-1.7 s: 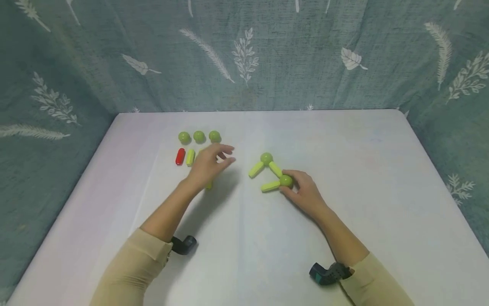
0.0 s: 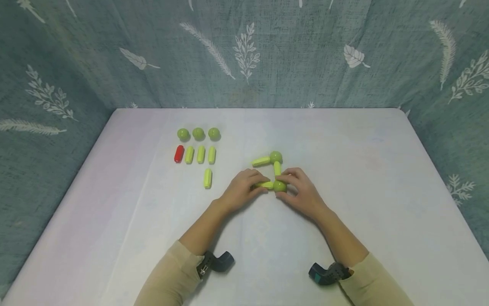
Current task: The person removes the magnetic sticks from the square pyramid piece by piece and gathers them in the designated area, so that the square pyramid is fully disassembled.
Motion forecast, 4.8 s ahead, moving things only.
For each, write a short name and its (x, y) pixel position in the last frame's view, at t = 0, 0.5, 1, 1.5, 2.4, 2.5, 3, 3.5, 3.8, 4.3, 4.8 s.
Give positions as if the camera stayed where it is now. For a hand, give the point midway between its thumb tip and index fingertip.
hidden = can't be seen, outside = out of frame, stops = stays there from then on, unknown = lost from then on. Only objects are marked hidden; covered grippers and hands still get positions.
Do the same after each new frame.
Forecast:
lime green magnetic stick: (265, 185) (264, 186) (263, 188) (238, 196) (188, 189) (189, 189) (189, 190) (194, 179) stops
green magnetic ball: (280, 186) (279, 188) (278, 188) (278, 189) (279, 190) (278, 189) (279, 190) (279, 190) (279, 190) (277, 190) (270, 193)
lime green magnetic stick: (261, 162) (265, 161) (265, 161) (265, 162) (265, 162) (265, 162) (265, 163) (265, 162) (265, 163) (265, 162) (271, 163)
green magnetic ball: (276, 157) (280, 159) (280, 159) (279, 160) (279, 160) (279, 159) (280, 160) (280, 160) (280, 160) (280, 160) (286, 168)
left hand: (262, 187) (261, 187) (258, 189) (235, 197) (186, 184) (187, 183) (188, 190) (190, 179) (192, 178) (192, 177) (208, 182)

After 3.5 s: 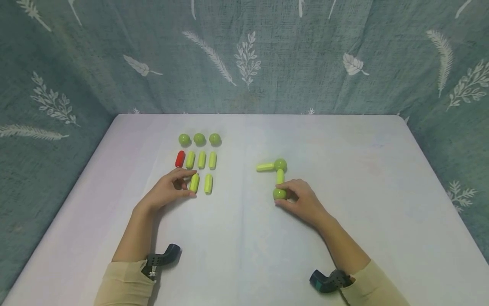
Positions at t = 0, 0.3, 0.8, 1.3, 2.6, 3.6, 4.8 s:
green magnetic ball: (280, 195) (280, 195) (278, 195) (271, 198) (269, 193) (255, 197) (244, 203)
lime green magnetic stick: (280, 178) (280, 178) (280, 179) (280, 183) (281, 186) (272, 198) (269, 203)
lime green magnetic stick: (266, 167) (266, 168) (266, 167) (272, 168) (281, 167) (283, 180) (282, 185)
green magnetic ball: (280, 165) (280, 165) (281, 165) (287, 173) (294, 175) (289, 198) (286, 203)
left hand: (191, 184) (193, 183) (192, 182) (209, 187) (263, 194) (253, 199) (242, 205)
right hand: (269, 195) (270, 195) (270, 196) (268, 198) (273, 190) (271, 197) (265, 204)

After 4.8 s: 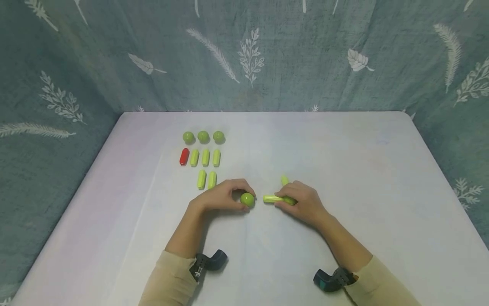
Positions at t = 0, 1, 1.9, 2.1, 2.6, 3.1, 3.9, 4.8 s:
green magnetic ball: (248, 200) (210, 167) (170, 144) (171, 145) (172, 140) stops
left hand: (246, 202) (208, 168) (166, 144) (167, 143) (170, 139) (170, 138) (169, 137) (171, 166)

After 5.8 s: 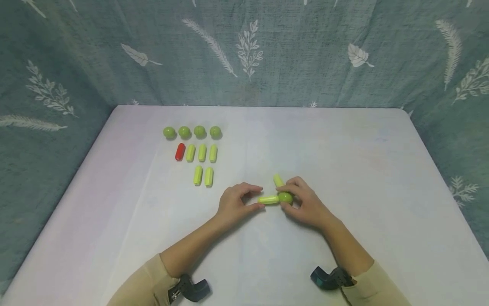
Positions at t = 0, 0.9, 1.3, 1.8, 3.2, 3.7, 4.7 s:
lime green magnetic stick: (269, 200) (265, 200) (257, 201) (254, 209) (220, 185) (200, 177) (185, 177)
lime green magnetic stick: (279, 182) (277, 192) (274, 190) stops
left hand: (256, 198) (266, 202) (261, 202) (254, 212) (217, 187) (199, 179) (185, 178)

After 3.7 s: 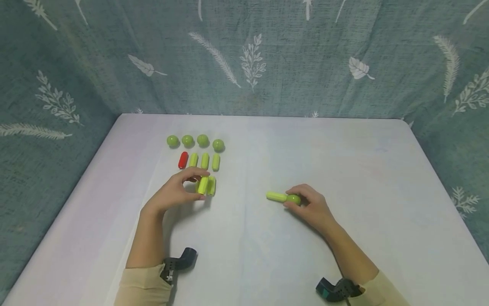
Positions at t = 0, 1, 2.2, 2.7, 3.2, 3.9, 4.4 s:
lime green magnetic stick: (203, 185) (189, 185) stops
lime green magnetic stick: (277, 197) (277, 197) (276, 197) (276, 197) (273, 200) (266, 208) (265, 209)
green magnetic ball: (293, 201) (294, 201) (294, 201) (294, 201) (290, 202) (283, 208) (282, 208)
left hand: (202, 187) (188, 186) (187, 182) (193, 176) (234, 190) (265, 210) (264, 211)
right hand: (280, 200) (280, 200) (280, 200) (279, 200) (277, 203) (272, 208) (272, 208)

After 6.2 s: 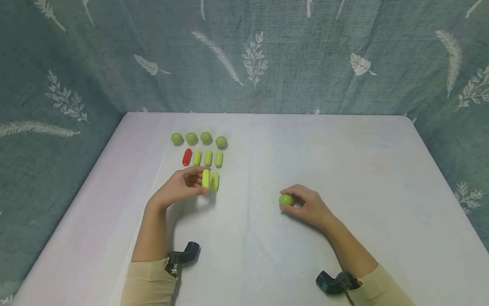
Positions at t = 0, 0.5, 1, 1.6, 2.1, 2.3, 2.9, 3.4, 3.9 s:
lime green magnetic stick: (206, 179) (181, 183) (180, 181) stops
green magnetic ball: (286, 201) (286, 201) (285, 199) (260, 177) (247, 154) (244, 147) (241, 141) stops
left hand: (203, 181) (179, 185) (179, 182) (177, 180) (176, 178) stops
right hand: (275, 201) (276, 201) (275, 200) (250, 177) (237, 154) (234, 147) (230, 141) stops

